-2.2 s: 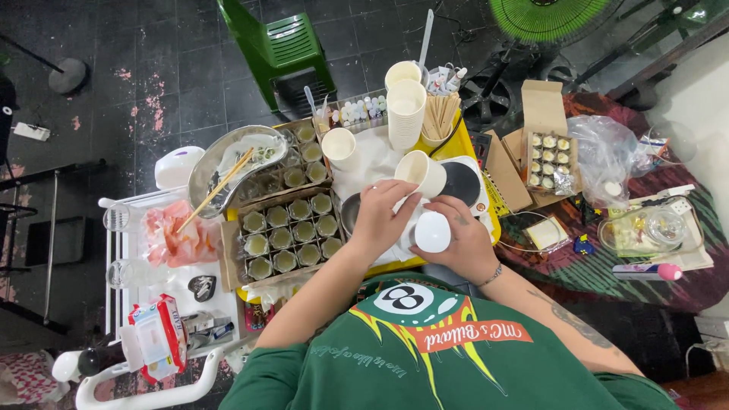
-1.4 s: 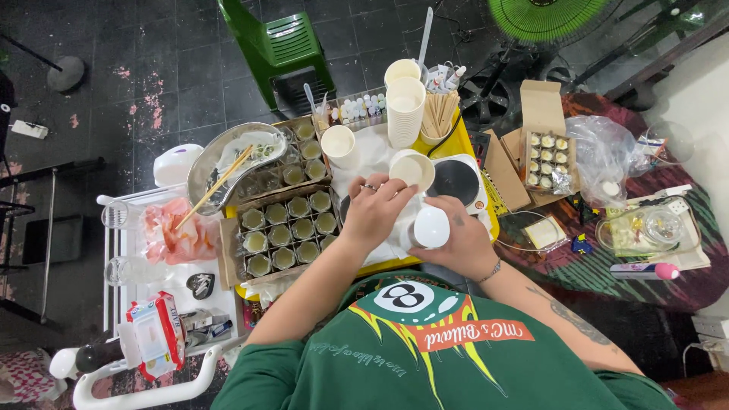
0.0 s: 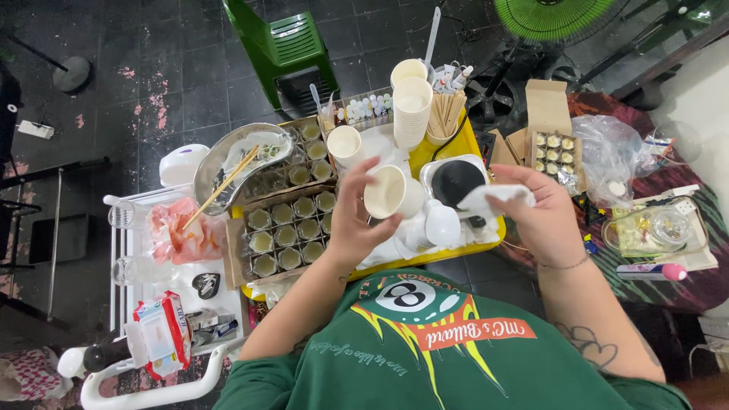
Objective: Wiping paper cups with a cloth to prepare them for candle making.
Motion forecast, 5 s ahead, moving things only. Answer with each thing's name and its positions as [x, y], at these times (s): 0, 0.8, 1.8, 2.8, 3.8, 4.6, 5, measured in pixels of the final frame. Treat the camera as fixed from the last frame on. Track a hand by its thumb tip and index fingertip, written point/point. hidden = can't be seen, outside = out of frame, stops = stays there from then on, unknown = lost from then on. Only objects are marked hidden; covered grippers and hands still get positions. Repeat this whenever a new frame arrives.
white paper cup: [392, 194] [411, 215] [412, 202] [381, 215] [390, 194] [382, 198] [391, 225]
white wiping cloth: [492, 199] [410, 184] [436, 176] [397, 206] [409, 240] [412, 230] [415, 258]
left hand: [400, 219]/[378, 180] [416, 239]/[416, 227] [434, 226]/[392, 177] [381, 213]/[383, 193] [402, 235]/[386, 188] [378, 226]/[369, 178] [359, 199]/[412, 223]
right hand: [497, 199]/[494, 171] [442, 184]/[416, 179] [453, 199]/[426, 175] [405, 261]/[390, 241] [406, 237]/[402, 230] [406, 234]/[391, 222] [413, 249]/[391, 245]

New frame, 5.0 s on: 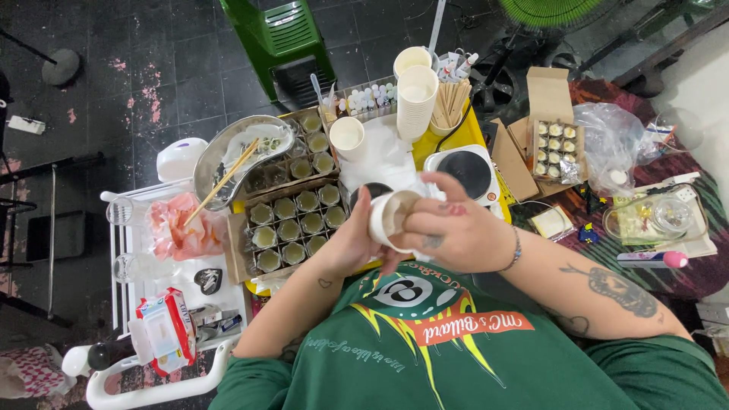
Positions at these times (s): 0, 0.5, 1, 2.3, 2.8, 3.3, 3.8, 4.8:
white paper cup: [394, 220] [398, 219] [390, 224] [398, 208] [410, 214] [414, 214] [408, 200] [397, 220]
white wiping cloth: [419, 253] [415, 259] [422, 261] [447, 224] [429, 215] [424, 238] [422, 231] [418, 240]
left hand: [361, 194]/[414, 217] [359, 196]/[397, 201] [387, 231]/[402, 207] [389, 218]/[400, 200] [431, 254]/[397, 185] [372, 194]/[418, 196] [405, 224]/[389, 181] [393, 231]/[388, 199]
right hand: [416, 243]/[394, 240] [419, 243]/[398, 236] [422, 253]/[402, 249] [470, 195]/[417, 201] [427, 227]/[424, 184] [424, 248]/[404, 241] [426, 225]/[418, 209] [427, 259]/[417, 254]

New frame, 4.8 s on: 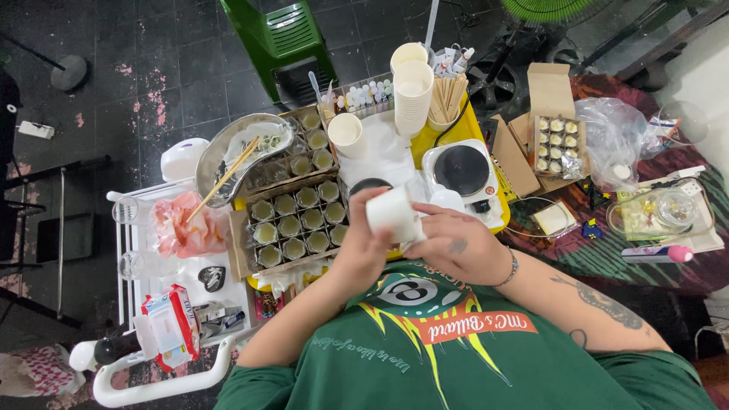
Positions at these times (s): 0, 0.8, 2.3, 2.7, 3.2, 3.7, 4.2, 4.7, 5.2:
white paper cup: [391, 213] [362, 169] [342, 123] stops
white wiping cloth: [412, 233] [469, 182] [423, 199] [413, 190] [415, 211] [446, 206] [489, 195] [494, 232] [481, 236]
left hand: [387, 224]/[383, 193] [370, 191]/[356, 181] [397, 175]/[400, 178] [405, 205]/[405, 157] [393, 204]/[404, 186] [404, 204]/[425, 204] [413, 120]/[418, 96] [422, 94]/[419, 91] [421, 88]/[412, 86]
right hand: [422, 252]/[411, 247] [489, 188]/[479, 180] [443, 215]/[452, 157] [426, 200]/[418, 192] [419, 210]/[405, 195] [480, 216]/[448, 198] [487, 199]/[481, 178] [493, 227]/[485, 232] [480, 229]/[470, 233]

